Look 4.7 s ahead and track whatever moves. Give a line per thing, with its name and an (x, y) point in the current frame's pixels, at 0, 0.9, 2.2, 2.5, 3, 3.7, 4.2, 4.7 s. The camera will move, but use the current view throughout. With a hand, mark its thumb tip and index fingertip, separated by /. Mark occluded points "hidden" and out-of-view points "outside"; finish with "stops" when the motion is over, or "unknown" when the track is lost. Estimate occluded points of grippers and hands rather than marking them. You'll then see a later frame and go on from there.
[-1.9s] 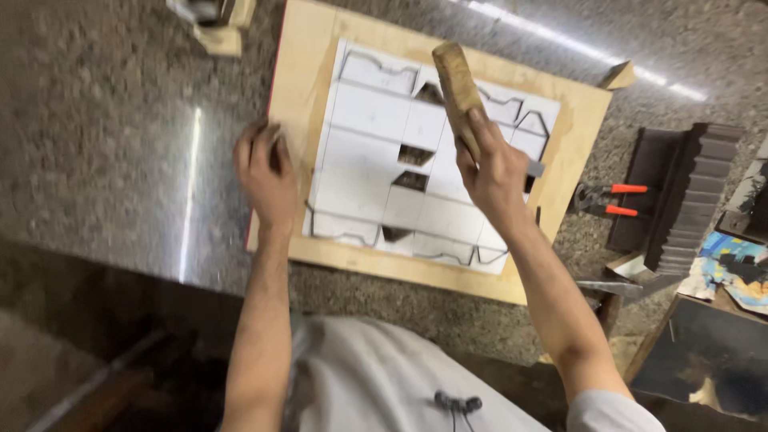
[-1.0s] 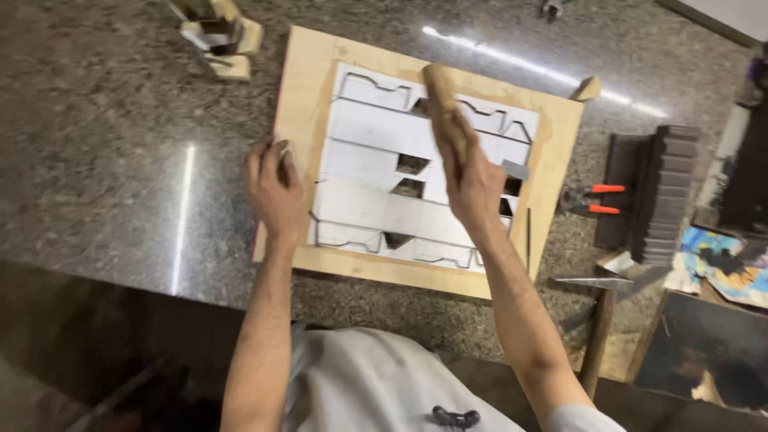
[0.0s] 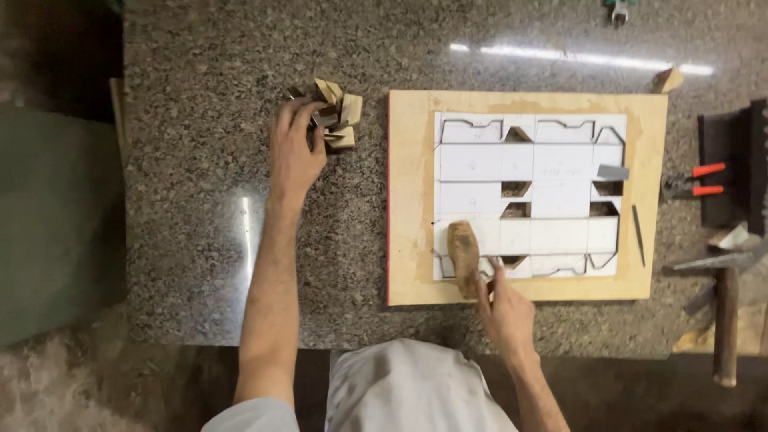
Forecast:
flat grey metal strip: (613, 173) (613, 173) (613, 173) (613, 173) (613, 173) (613, 173) (613, 173) (632, 155)
white-faced trapezoid plywood insert: hidden (293, 133) (423, 260) (465, 267) (475, 235) (440, 195) (431, 198) (431, 198)
bent dark steel rule: hidden (317, 134) (456, 276) (512, 287) (558, 256) (536, 226) (559, 228) (650, 225)
left hand: (320, 130)/(319, 106) (305, 141)/(290, 110) (437, 269)/(447, 249) (490, 284)/(493, 258) (519, 257)/(516, 229) (462, 208)/(456, 184) (493, 220)/(496, 206) (636, 158)/(645, 141)
right hand: (480, 280)/(492, 256) (431, 276)/(437, 265) (461, 296)/(473, 287) (524, 309)/(527, 299) (577, 261)/(578, 247) (528, 235)/(544, 216) (567, 247)/(569, 238) (658, 245)/(662, 236)

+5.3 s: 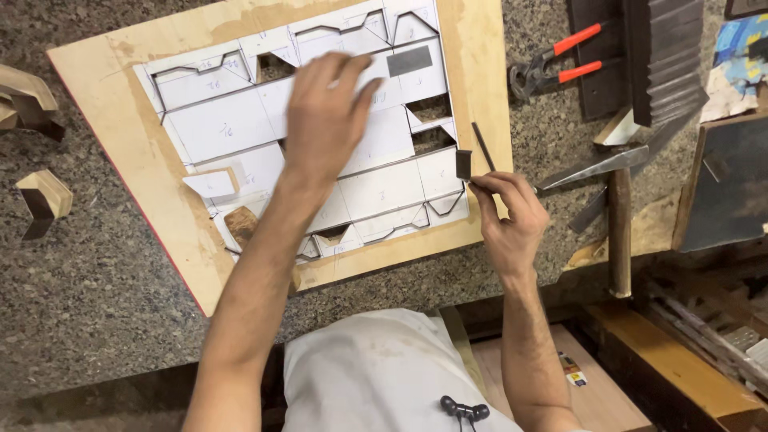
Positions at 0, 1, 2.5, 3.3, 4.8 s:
wooden-handled hammer: (619, 214) (619, 214) (619, 214) (619, 214) (602, 241)
bent dark steel rule: (463, 164) (410, 114) (407, 137) (424, 139) hidden
left hand: (378, 84)/(367, 61) (201, 221)/(197, 211) (184, 223)/(171, 201) (203, 206)/(195, 178) (444, 137)/(447, 116)
right hand: (475, 185)/(478, 174) (446, 125)/(437, 120) (445, 145)/(423, 136) (457, 140)/(429, 139) (580, 260)/(612, 232)

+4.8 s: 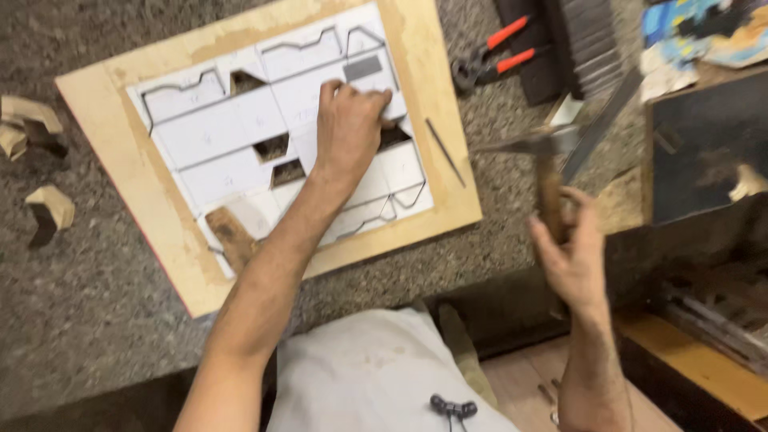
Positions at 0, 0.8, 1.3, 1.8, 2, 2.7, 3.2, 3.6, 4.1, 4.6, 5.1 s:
wooden-handled hammer: (550, 198) (468, 139) (468, 138) (461, 149) (473, 159) (467, 172) (495, 175) (473, 181) (514, 179) (529, 192) (529, 192)
white-faced triangular plywood insert: (11, 142) (11, 142) (11, 142) (11, 142) (11, 142) (11, 142) (11, 142) (11, 142) (11, 142) outside (35, 244)
left hand: (391, 119)/(390, 99) (371, 128)/(371, 84) (364, 127)/(368, 74) (382, 135)/(358, 78) (341, 133)/(323, 92) (317, 142)/(308, 117) (317, 145)/(309, 121) (317, 144)/(312, 122) (252, 156)/(242, 137) (12, 201)/outside outside
right hand: (534, 220)/(560, 190) (452, 164)/(465, 106) (450, 165)/(465, 106) (459, 179)/(467, 129) (458, 182)/(466, 138) (453, 193)/(463, 152) (473, 197)/(492, 179) (465, 204)/(483, 170) (513, 204)/(514, 175) (459, 212)/(463, 191) (245, 317)/(225, 300)

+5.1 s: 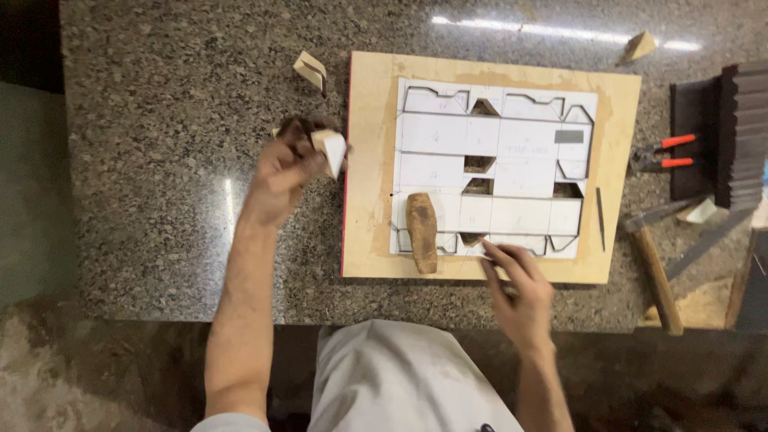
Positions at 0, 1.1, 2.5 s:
white-faced triangular plywood insert: (329, 152) (471, 274) (496, 238)
bent dark steel rule: (300, 132) (329, 200) hidden
left hand: (319, 159)/(330, 135) (334, 190)/(336, 188) (434, 226)/(437, 215)
right hand: (482, 264)/(480, 244) (477, 270)/(490, 259) (499, 244)/(515, 218)

